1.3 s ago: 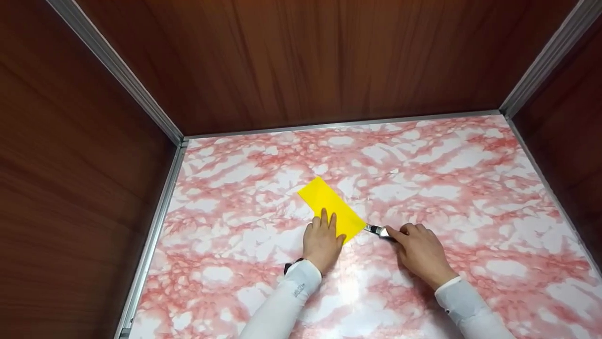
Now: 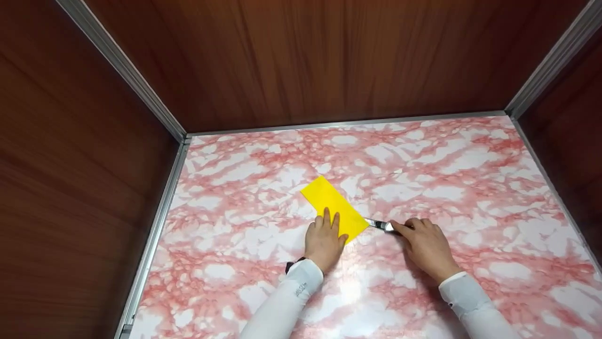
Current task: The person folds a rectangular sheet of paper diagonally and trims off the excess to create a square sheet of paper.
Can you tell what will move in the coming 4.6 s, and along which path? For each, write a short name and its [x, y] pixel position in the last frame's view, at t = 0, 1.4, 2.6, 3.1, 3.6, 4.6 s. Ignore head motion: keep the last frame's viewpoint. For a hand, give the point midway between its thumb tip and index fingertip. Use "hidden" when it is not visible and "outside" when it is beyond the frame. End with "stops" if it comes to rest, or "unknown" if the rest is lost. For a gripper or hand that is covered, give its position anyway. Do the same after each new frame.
right hand: [399, 226] [389, 228] [397, 225] [389, 226] [385, 223] [394, 220]

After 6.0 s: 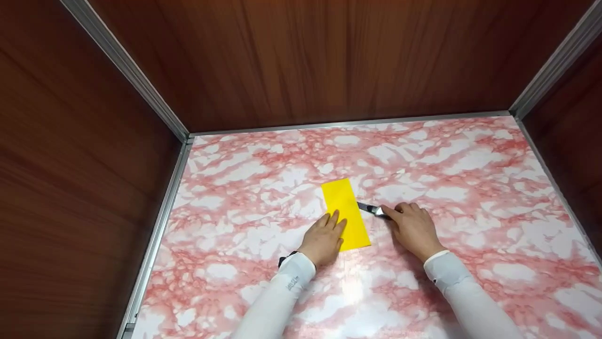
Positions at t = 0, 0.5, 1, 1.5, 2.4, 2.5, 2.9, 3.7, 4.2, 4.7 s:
black and silver utility knife: [385, 214] [388, 213] [385, 212] [378, 209] [385, 204] [385, 204] [385, 204] [373, 198] [380, 197] [383, 196]
right hand: [389, 211] [393, 210] [388, 209] [381, 206] [389, 201] [389, 201] [388, 201] [376, 197] [385, 193] [387, 193]

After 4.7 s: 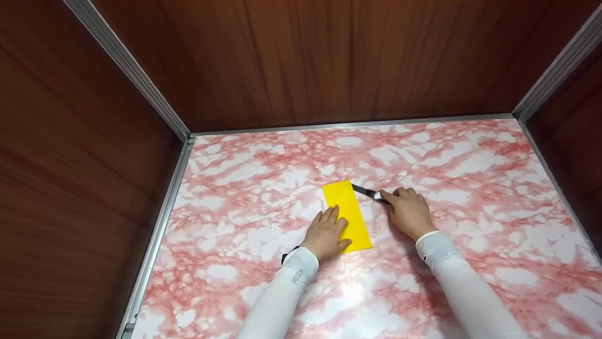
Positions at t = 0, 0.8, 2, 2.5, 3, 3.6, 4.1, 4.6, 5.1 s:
black and silver utility knife: [385, 199] [372, 194] [398, 187] [440, 201] [445, 204] stops
right hand: [388, 195] [376, 191] [404, 184] [443, 197] [449, 201] [423, 198] [356, 223] [348, 227] [347, 226]

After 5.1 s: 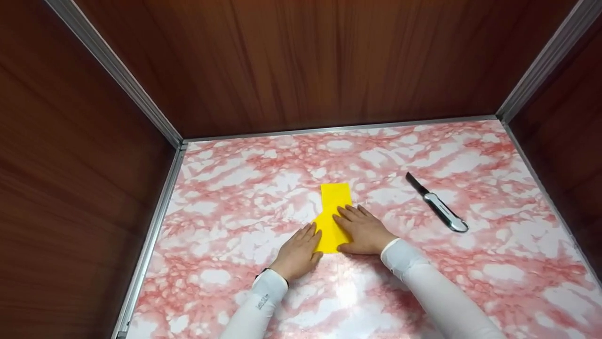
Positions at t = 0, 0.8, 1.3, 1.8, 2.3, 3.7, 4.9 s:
yellow paper sheet: [325, 228] [325, 228] [325, 228] [325, 228] [325, 228] [333, 219] [337, 215]
narrow yellow paper strip: [339, 210] [354, 211] [364, 212] [375, 212] [387, 212] stops
left hand: [326, 238] [325, 237] [325, 237] [325, 236] [325, 236] [325, 218] [312, 214]

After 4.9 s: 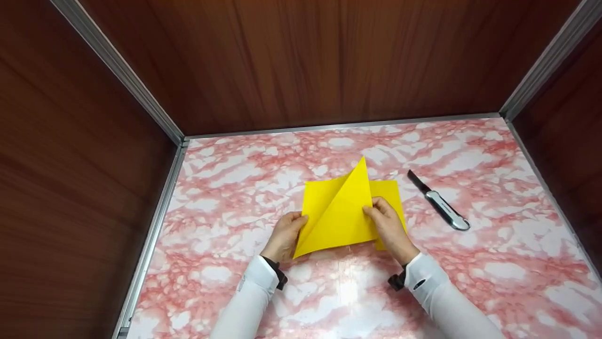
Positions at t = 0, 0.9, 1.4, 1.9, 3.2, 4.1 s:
left hand: [313, 211] [299, 207] [300, 211] [299, 214] [329, 231] [318, 239]
right hand: [368, 203] [369, 213] [367, 218] [366, 218] [346, 213] [354, 196]

